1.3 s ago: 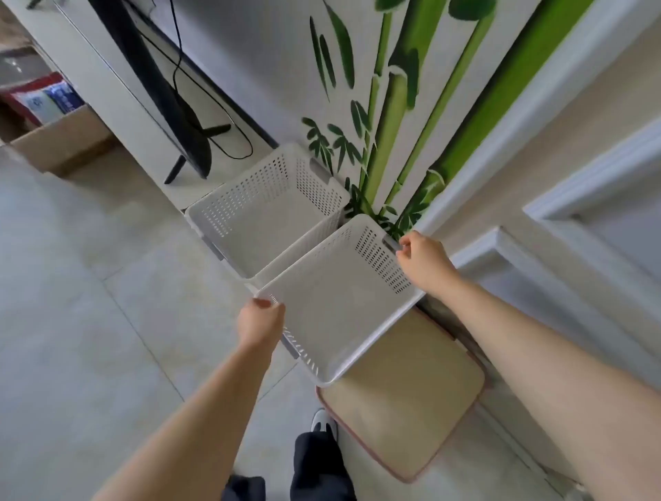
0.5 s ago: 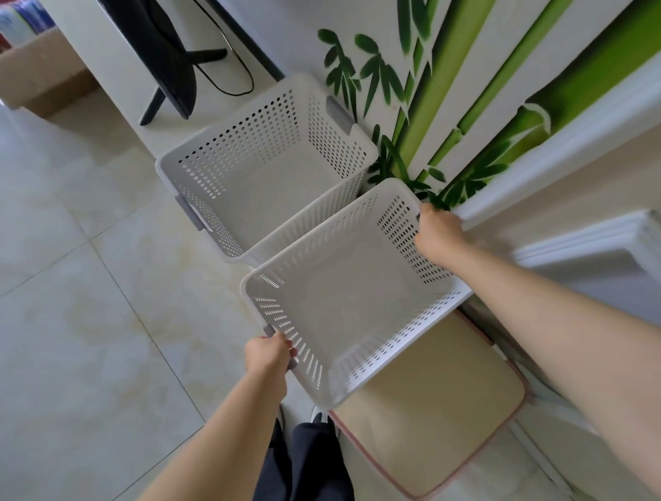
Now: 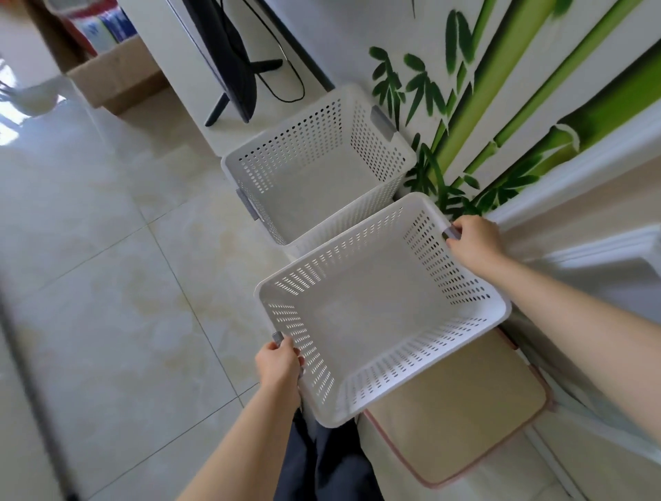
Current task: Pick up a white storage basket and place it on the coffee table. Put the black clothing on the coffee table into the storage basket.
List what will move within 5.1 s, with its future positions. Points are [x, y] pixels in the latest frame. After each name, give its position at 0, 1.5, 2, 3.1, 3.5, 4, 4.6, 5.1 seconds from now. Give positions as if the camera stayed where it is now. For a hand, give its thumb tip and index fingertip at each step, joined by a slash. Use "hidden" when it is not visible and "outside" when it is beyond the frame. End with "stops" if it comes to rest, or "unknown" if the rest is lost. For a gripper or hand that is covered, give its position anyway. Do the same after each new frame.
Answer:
white perforated storage basket: [377, 308] outside outside outside outside outside outside outside
left hand: [288, 344]/[293, 346] outside outside outside outside outside outside outside
right hand: [445, 237]/[450, 238] outside outside outside outside outside outside outside

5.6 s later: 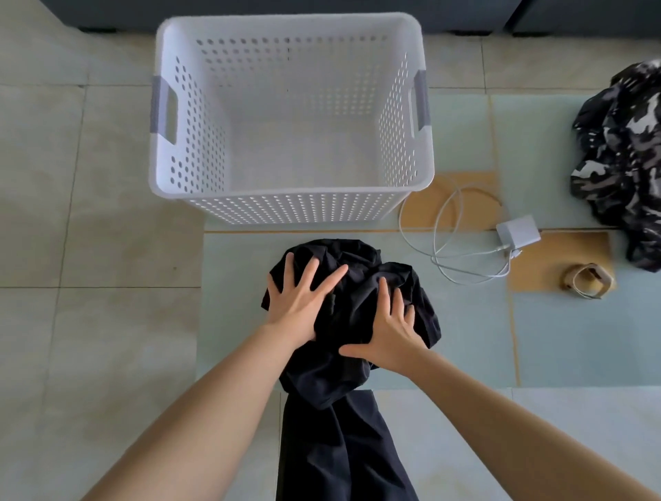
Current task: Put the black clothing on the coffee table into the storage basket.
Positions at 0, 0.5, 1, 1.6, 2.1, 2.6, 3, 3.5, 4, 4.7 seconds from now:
white perforated storage basket: [294, 124] [294, 124] [294, 124] [294, 124] [294, 124] [294, 124] [294, 124] [302, 135] [301, 150] [369, 280]
black satin clothing: [343, 315] [344, 325] [354, 306] outside outside [296, 125] [290, 136] stops
left hand: [311, 326]/[340, 261] [320, 318]/[331, 283] [330, 326]/[322, 269] [265, 154]/outside [252, 70]/outside [274, 153]/[266, 80] [213, 106]/[215, 74] [159, 109]/[147, 104] [159, 103]/[161, 127] [208, 220]/[217, 256]
right hand: [340, 352]/[383, 279] [359, 332]/[368, 303] [389, 334]/[380, 288] [407, 113]/outside [332, 46]/outside [324, 141]/[338, 98] [383, 98]/[383, 88] [421, 74]/[438, 96] [435, 107]/[421, 114] [549, 263]/[534, 273]

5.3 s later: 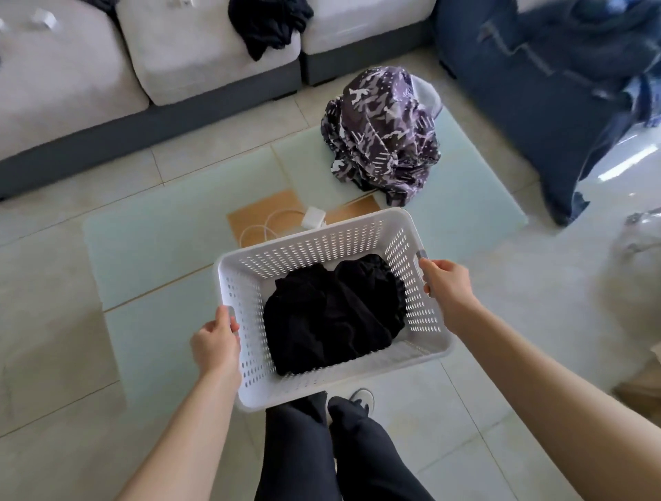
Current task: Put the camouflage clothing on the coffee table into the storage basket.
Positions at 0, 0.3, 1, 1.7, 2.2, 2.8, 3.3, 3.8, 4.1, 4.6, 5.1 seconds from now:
white perforated storage basket: [330, 308] [392, 298] [463, 247] [442, 233] [433, 223] [436, 230] stops
camouflage clothing: [382, 134] [382, 134] [382, 134] [382, 134] [382, 134] [382, 134] [380, 137] [378, 153] [379, 157] [382, 122] [431, 41]
left hand: [227, 312]/[235, 328] [303, 285]/[308, 301] [396, 228]/[407, 239] [397, 218]/[410, 227] [391, 207]/[401, 217] [369, 153]/[356, 152] [380, 138]/[349, 88] [371, 148]/[333, 128] [364, 148]/[350, 141] [371, 99]/[361, 92] [437, 16]/[422, 5]
right hand: [422, 262]/[418, 272] [498, 259]/[494, 269] [569, 180]/[564, 194] [531, 162]/[537, 169] [516, 147]/[518, 153] [464, 94]/[463, 87] [403, 117]/[402, 71] [390, 135]/[402, 92] [392, 132]/[402, 103] [404, 87]/[403, 81] outside

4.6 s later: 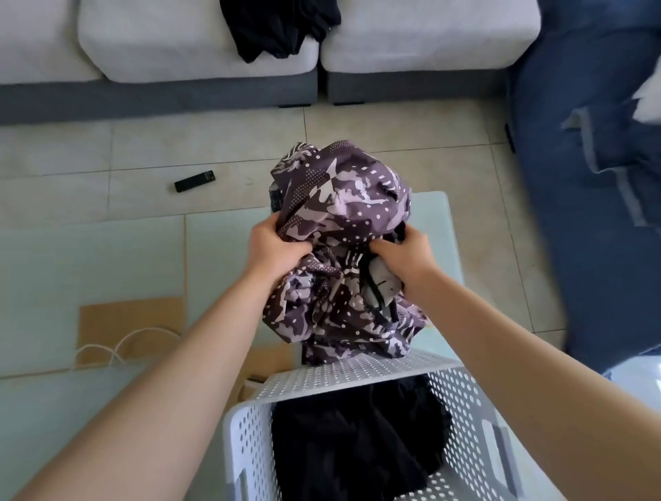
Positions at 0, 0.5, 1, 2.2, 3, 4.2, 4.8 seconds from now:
camouflage clothing: [341, 251] [402, 262] outside [381, 487] outside [363, 431] [382, 227]
left hand: [306, 246]/[299, 224] [358, 311]/[331, 261] unknown
right hand: [370, 243]/[375, 227] [529, 309]/[544, 296] unknown

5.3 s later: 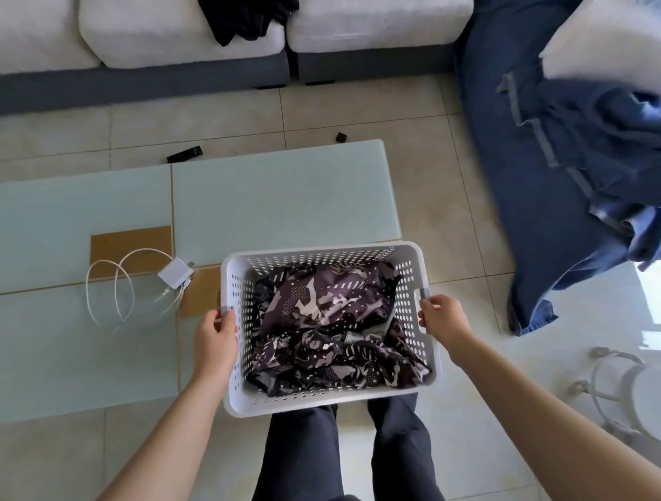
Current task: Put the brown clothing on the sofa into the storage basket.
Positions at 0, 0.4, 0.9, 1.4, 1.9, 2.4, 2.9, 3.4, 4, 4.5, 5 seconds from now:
white perforated storage basket: [327, 326] [443, 329] [526, 275] [524, 166] [522, 63] outside outside outside outside outside outside
left hand: [231, 310]/[235, 317] [343, 309]/[353, 321] [429, 254]/[436, 270] [435, 131]/[443, 145] [446, 17]/[451, 35] outside outside outside outside outside outside
right hand: [425, 300]/[420, 305] [558, 304]/[559, 316] [657, 249]/[657, 259] [654, 122]/[656, 128] [642, 5]/[642, 5] outside outside outside outside outside outside

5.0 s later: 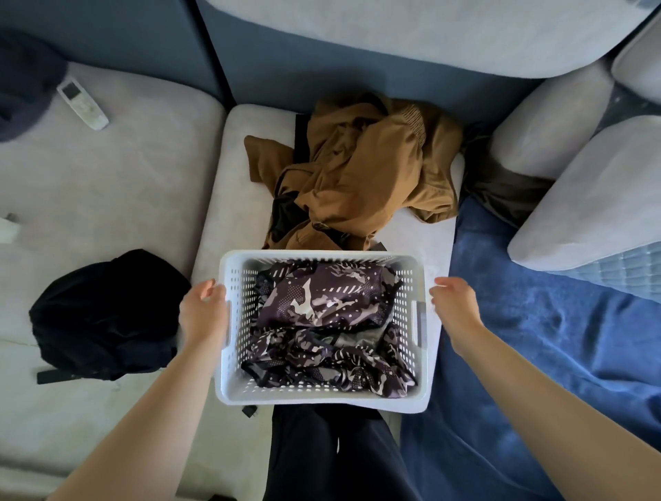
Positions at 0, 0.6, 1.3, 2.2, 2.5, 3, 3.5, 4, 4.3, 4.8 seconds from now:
brown jacket: [356, 170] [352, 182] [346, 193] [350, 151] [356, 153] [361, 312] [365, 338] [358, 317] [338, 316] [342, 318]
left hand: [220, 285]/[227, 288] [312, 216]/[285, 162] [319, 210]/[296, 174] [305, 176]/[292, 136] [308, 192]/[286, 114] [309, 431]/[316, 374] [323, 369]/[340, 286] [304, 325]/[282, 261] [307, 312]/[287, 268] [299, 286]/[304, 274]
right hand: [438, 292]/[434, 279] [376, 181]/[421, 136] [345, 180]/[392, 155] [374, 135]/[394, 133] [418, 139]/[437, 135] [491, 398]/[477, 359] [429, 384]/[432, 396] [386, 321]/[466, 281] [348, 328]/[407, 273] [333, 316]/[368, 285]

